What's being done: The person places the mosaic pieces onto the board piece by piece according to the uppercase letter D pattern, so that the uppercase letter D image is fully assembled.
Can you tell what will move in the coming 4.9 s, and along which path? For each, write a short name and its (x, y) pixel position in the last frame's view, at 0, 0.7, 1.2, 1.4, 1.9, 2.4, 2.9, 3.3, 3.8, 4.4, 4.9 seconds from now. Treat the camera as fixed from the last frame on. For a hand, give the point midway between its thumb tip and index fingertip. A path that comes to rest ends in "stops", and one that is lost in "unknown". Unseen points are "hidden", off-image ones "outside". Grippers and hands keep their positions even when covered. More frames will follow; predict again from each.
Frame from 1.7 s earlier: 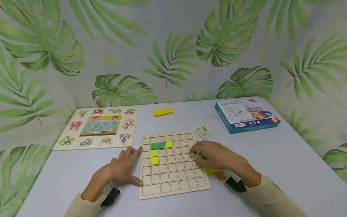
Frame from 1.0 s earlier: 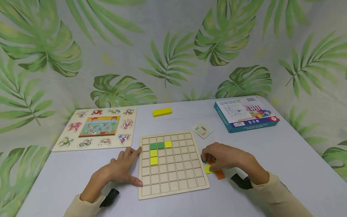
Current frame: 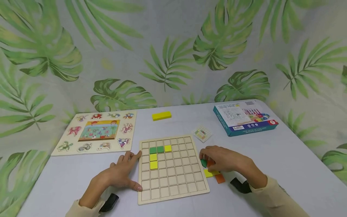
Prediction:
yellow square tile: (208, 173) (208, 173) (208, 173) (208, 173) (208, 173) (208, 173) (208, 172) (196, 162) (168, 161) (154, 170) (153, 172)
right hand: (206, 165) (205, 164) (205, 166) (206, 167) (208, 167) (211, 174) (212, 171) (199, 162) (171, 158) (159, 166) (158, 169)

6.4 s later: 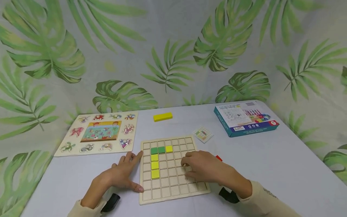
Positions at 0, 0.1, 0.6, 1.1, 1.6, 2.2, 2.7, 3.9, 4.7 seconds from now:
right hand: (186, 169) (190, 168) (208, 159) (214, 155) (217, 155) (218, 158) (219, 160) (216, 161) (214, 164)

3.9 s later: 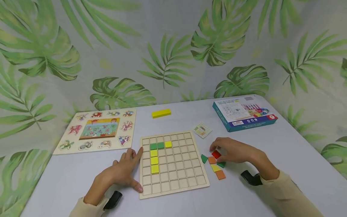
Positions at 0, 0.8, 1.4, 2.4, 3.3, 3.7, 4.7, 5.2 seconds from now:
orange square tile: (212, 160) (212, 160) (210, 158) (171, 160) (156, 173) (154, 174) (155, 177) (155, 177)
right hand: (215, 157) (213, 159) (212, 157) (173, 157) (159, 169) (157, 172) (176, 173) (207, 167)

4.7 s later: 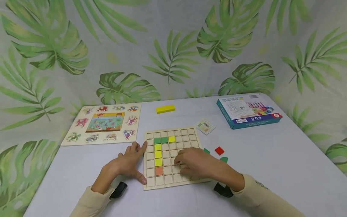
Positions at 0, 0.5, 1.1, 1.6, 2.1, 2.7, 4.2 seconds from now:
orange square tile: (223, 170) (223, 170) (222, 171) (223, 171) (223, 171) (201, 165) (168, 170)
right hand: (180, 168) (210, 163) (221, 172) (223, 172) (222, 172) (201, 166) (169, 170)

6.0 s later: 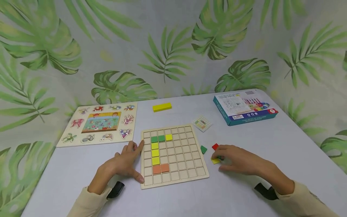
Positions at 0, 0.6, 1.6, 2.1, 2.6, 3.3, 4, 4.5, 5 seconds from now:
yellow quarter-circle tile: (215, 161) (214, 160) (181, 159) (173, 165) stops
right hand: (217, 165) (213, 161) (182, 159) (175, 165) (176, 169) (182, 164) (201, 154) (205, 152) (208, 149)

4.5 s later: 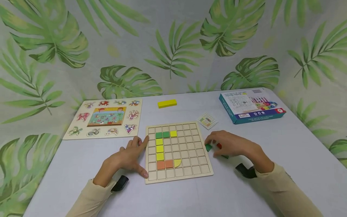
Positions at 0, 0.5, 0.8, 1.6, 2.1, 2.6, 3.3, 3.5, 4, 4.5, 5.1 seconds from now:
green quarter-circle tile: (208, 147) (208, 147) (208, 148) (211, 143) (199, 147) (187, 151) (186, 154) stops
right hand: (210, 150) (213, 147) (209, 149) (211, 144) (196, 142) (187, 147) (186, 154) (186, 154) (185, 155) (193, 149) (219, 147)

